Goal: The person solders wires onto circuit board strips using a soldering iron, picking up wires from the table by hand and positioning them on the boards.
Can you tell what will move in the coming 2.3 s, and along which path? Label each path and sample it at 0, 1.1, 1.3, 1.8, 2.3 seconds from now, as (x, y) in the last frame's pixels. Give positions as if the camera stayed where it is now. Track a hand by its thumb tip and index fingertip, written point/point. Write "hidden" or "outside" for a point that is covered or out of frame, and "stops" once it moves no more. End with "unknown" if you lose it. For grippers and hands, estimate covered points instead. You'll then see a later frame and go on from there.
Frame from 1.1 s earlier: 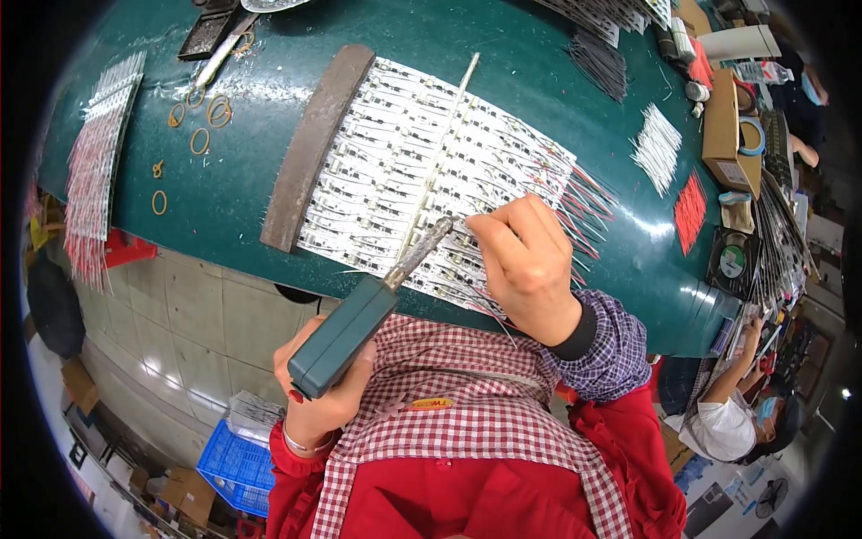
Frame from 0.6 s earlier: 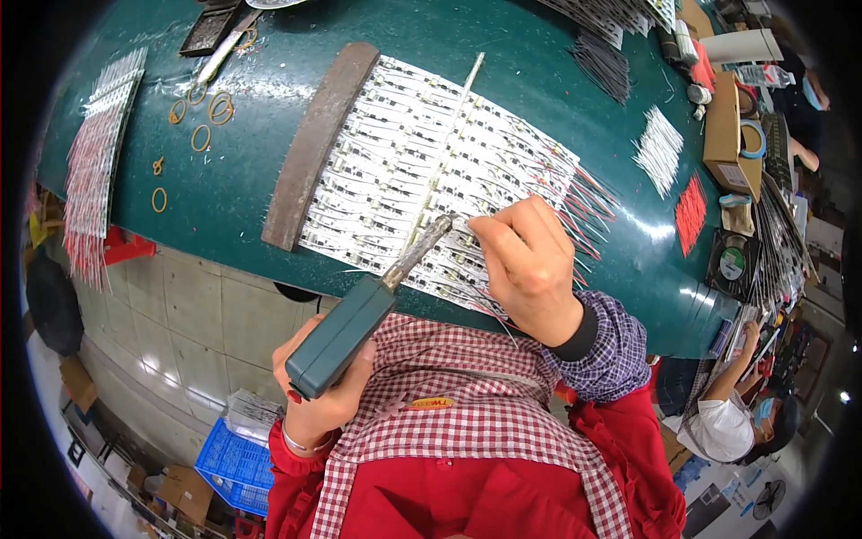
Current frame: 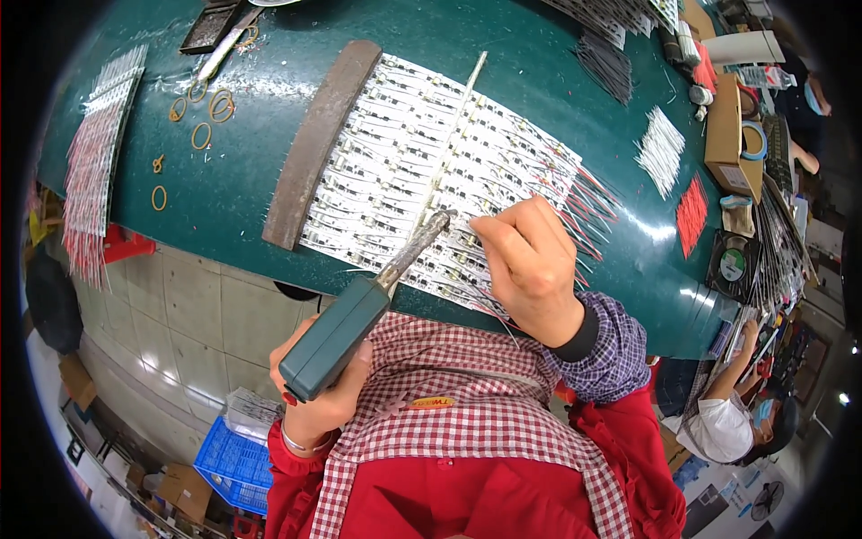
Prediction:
green soldering iron: (354, 314) (352, 316) (333, 305) (307, 270) (307, 270)
left hand: (365, 351)/(355, 326) (363, 351)/(351, 326) (352, 347)/(337, 316) (329, 312)/(324, 289) (332, 312)/(331, 300)
right hand: (493, 236)/(484, 225) (489, 232)/(483, 222) (490, 235)/(484, 224) (638, 178)/(644, 168) (646, 172)/(649, 166)

